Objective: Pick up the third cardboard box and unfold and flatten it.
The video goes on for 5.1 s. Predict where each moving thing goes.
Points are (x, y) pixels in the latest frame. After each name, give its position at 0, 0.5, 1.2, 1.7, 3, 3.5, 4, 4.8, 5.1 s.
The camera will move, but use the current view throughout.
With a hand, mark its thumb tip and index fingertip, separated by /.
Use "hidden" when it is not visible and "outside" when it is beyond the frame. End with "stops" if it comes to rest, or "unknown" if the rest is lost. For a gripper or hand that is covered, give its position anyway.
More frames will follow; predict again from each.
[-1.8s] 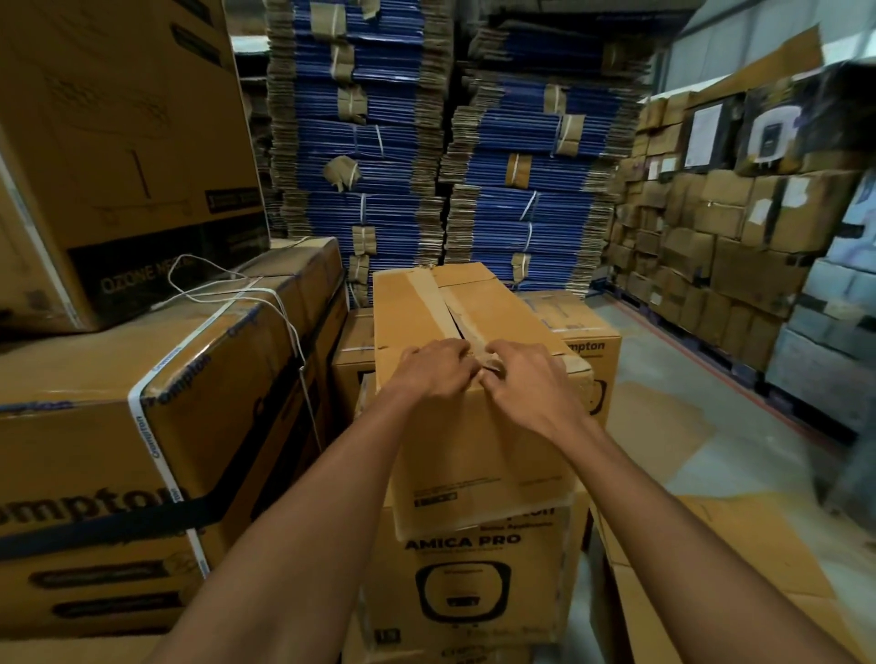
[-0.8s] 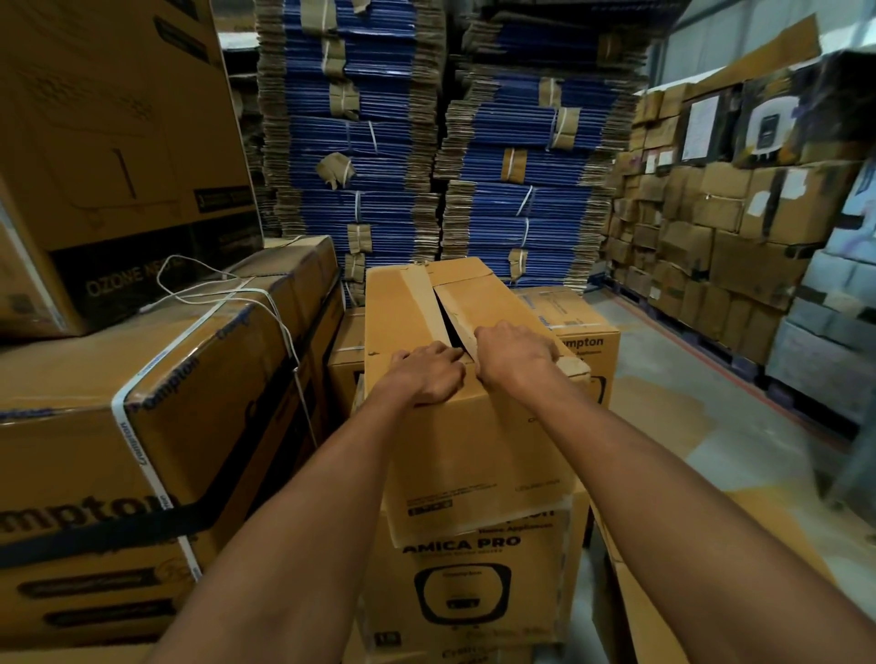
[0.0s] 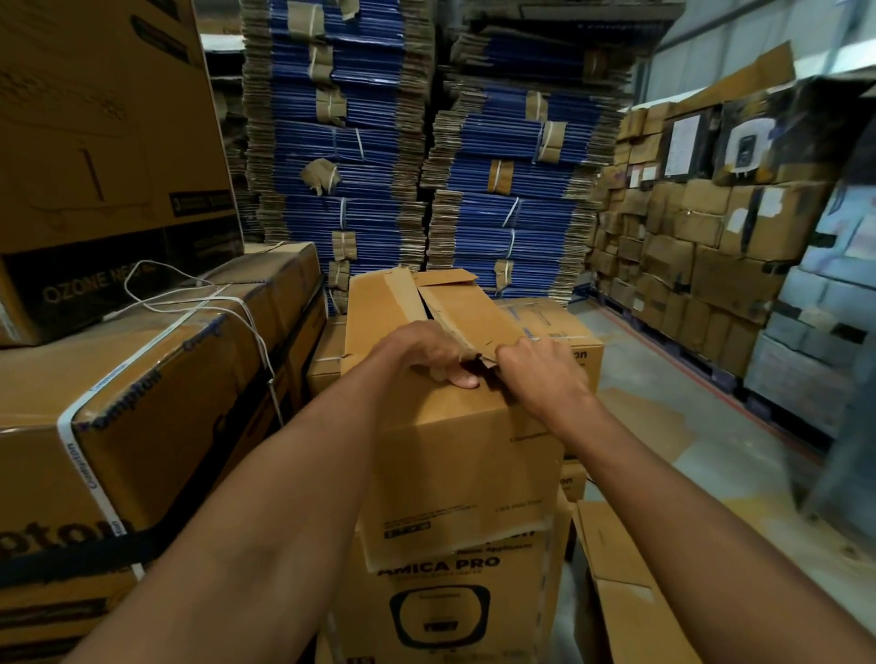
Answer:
brown Crompton ceiling fan box: (452, 404) (448, 416) (443, 413) (442, 406) (468, 417) (467, 427) (495, 426) (492, 425) (500, 422)
left hand: (476, 382)/(446, 365) (488, 368)/(452, 304) (504, 510)/(473, 424) (450, 425)/(447, 392) (464, 429)/(472, 416) (380, 421)/(384, 375) (452, 395)/(410, 423) (352, 388)/(302, 358) (347, 377)/(309, 363)
right hand: (506, 367)/(509, 366) (532, 317)/(540, 331) (579, 504)/(498, 428) (464, 456)/(476, 391) (453, 417)/(453, 414) (583, 441)/(575, 422) (503, 436)/(498, 398) (502, 439)/(501, 417) (462, 381)/(476, 382)

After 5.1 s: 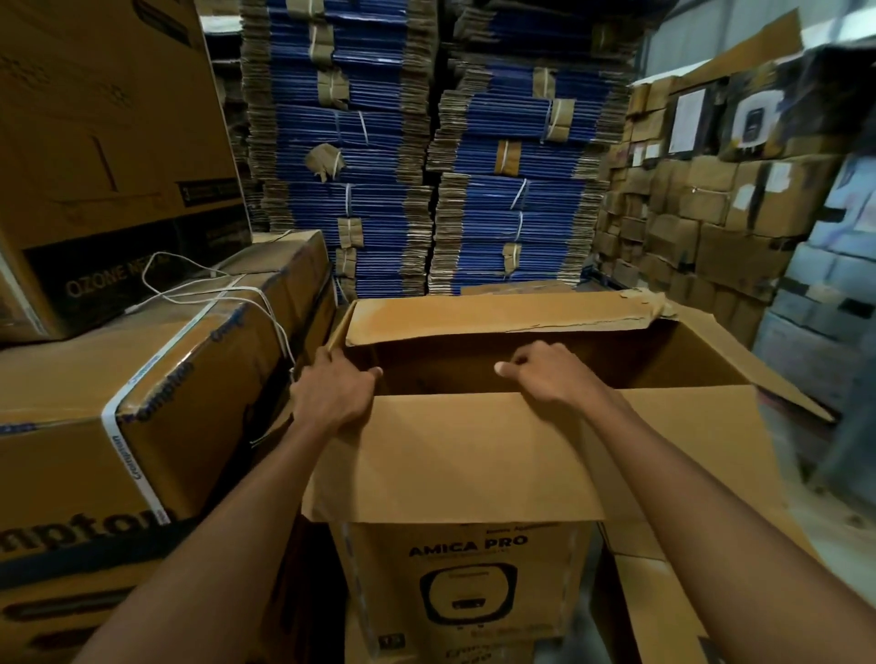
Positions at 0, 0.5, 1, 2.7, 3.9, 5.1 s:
brown Crompton ceiling fan box: (534, 404) (519, 393) (511, 407) (510, 397) (516, 384) (482, 379)
left hand: (379, 364)/(338, 351) (371, 364)/(334, 349) (371, 363)/(336, 346) (382, 476)/(339, 455) (389, 366)/(341, 323) (343, 300)/(313, 263)
right hand: (496, 364)/(507, 365) (510, 311)/(520, 259) (513, 329)/(515, 296) (647, 464)/(690, 436) (662, 360)/(704, 334) (495, 374)/(518, 410)

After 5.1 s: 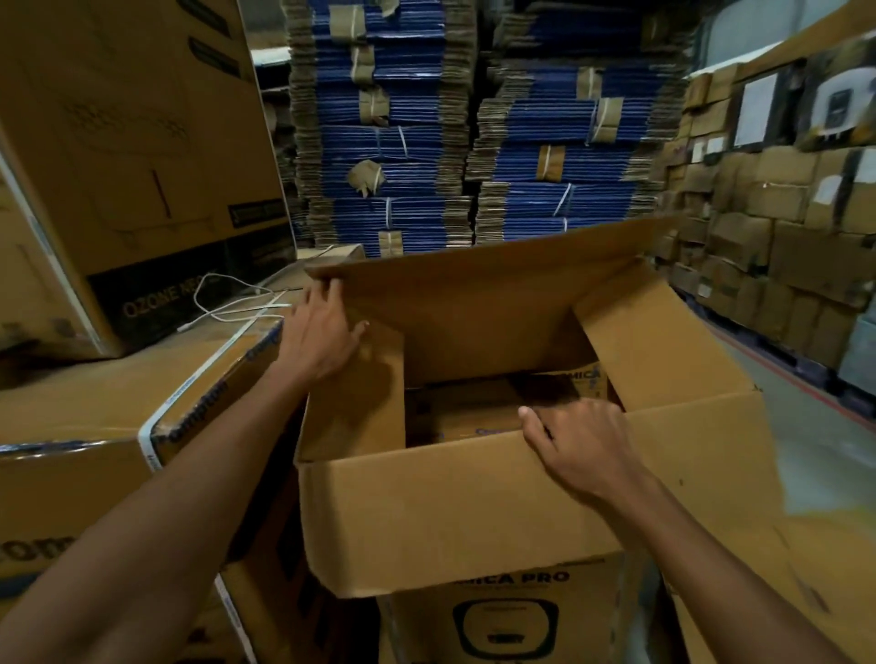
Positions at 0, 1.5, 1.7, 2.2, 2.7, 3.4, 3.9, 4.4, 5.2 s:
brown Crompton ceiling fan box: (513, 404) (498, 405) (503, 398) (489, 403) (485, 399) (494, 406) (544, 400) (533, 396) (521, 445)
left hand: (370, 320)/(341, 283) (241, 333)/(213, 305) (270, 400)/(258, 400) (291, 412)/(284, 436) (291, 410)/(294, 433) (340, 378)/(362, 406) (434, 387)/(458, 397) (459, 374)/(483, 399) (430, 428)/(465, 434)
right hand: (526, 400)/(553, 440) (524, 392)/(552, 429) (521, 394)/(548, 435) (552, 418)/(566, 423) (594, 345)/(611, 357) (531, 374)/(533, 381) (451, 457)/(478, 444) (514, 371)/(500, 388) (401, 451)/(419, 462)

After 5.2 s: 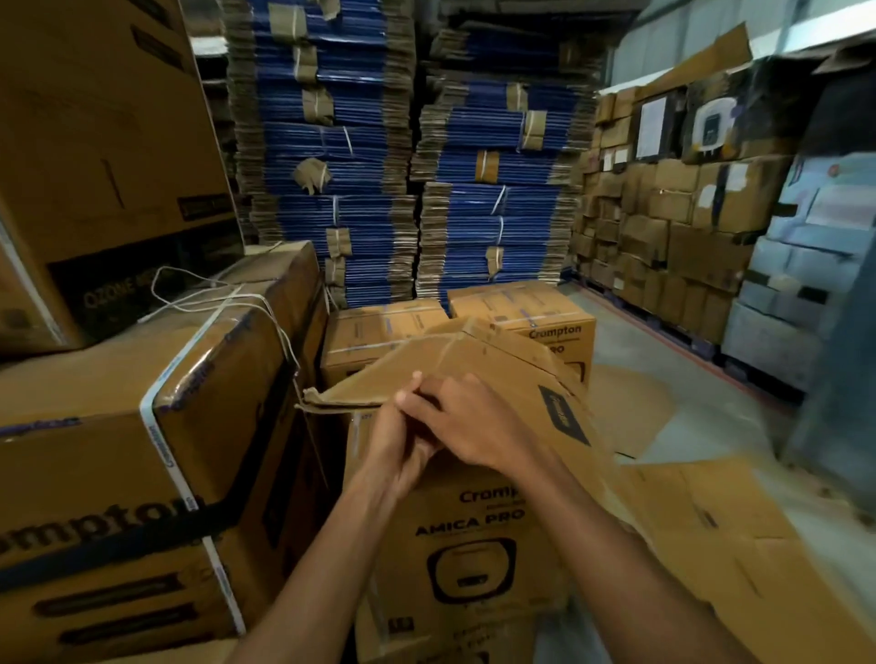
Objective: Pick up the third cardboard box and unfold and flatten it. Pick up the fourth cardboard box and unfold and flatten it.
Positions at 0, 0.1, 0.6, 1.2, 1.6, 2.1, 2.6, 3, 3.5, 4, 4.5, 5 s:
brown Crompton ceiling fan box: (486, 390) (476, 387) (502, 389) (746, 442) (842, 516) (784, 617) (759, 655) (741, 616) stops
left hand: (417, 375)/(445, 377) (433, 384)/(447, 385) (474, 410)/(478, 397) (693, 486)/(675, 453) (830, 563)/(807, 538) outside/(773, 663) outside outside outside outside outside outside
right hand: (400, 388)/(409, 403) (454, 414)/(448, 418) (691, 463)/(649, 453) outside outside outside outside outside outside/(396, 660) outside (210, 653)/(237, 619) (156, 648)/(191, 613)

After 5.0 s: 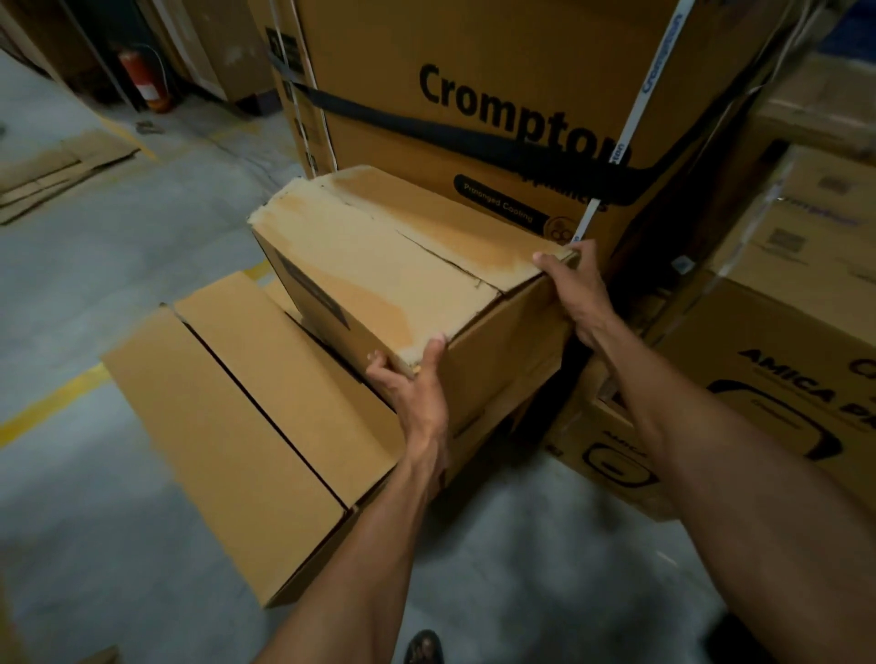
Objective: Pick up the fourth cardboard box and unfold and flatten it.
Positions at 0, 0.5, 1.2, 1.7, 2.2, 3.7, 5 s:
brown ceiling fan box with pale tape marks: (411, 294) (590, 403) outside hidden hidden outside hidden
left hand: (446, 331)/(385, 345) (628, 478)/(529, 484) unknown
right hand: (537, 253)/(560, 251) (838, 290)/(871, 262) unknown

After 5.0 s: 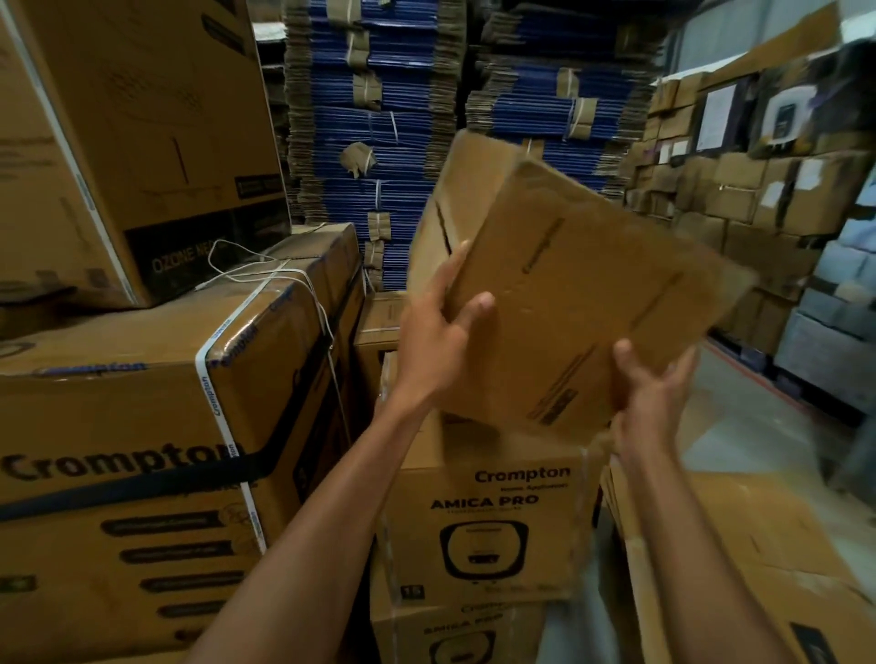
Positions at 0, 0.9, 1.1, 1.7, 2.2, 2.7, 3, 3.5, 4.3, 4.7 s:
brown ceiling fan box with pale tape marks: (554, 288) (494, 368) stops
left hand: (490, 292)/(465, 243) (484, 452)/(491, 453) (468, 348)/(478, 348) (488, 332)/(484, 333) (487, 333)/(478, 340) (497, 321)/(482, 312) (489, 304)/(476, 299) (502, 303)/(493, 280) (488, 398)/(489, 371) (499, 347)/(473, 352)
right hand: (613, 342)/(682, 334) (484, 404)/(452, 356) (481, 377)/(471, 354) (489, 344)/(492, 331) (491, 321)/(491, 321) (492, 286)/(490, 298) (502, 290)/(498, 285) (521, 282)/(516, 285) (487, 376)/(489, 363) (488, 382)/(494, 371)

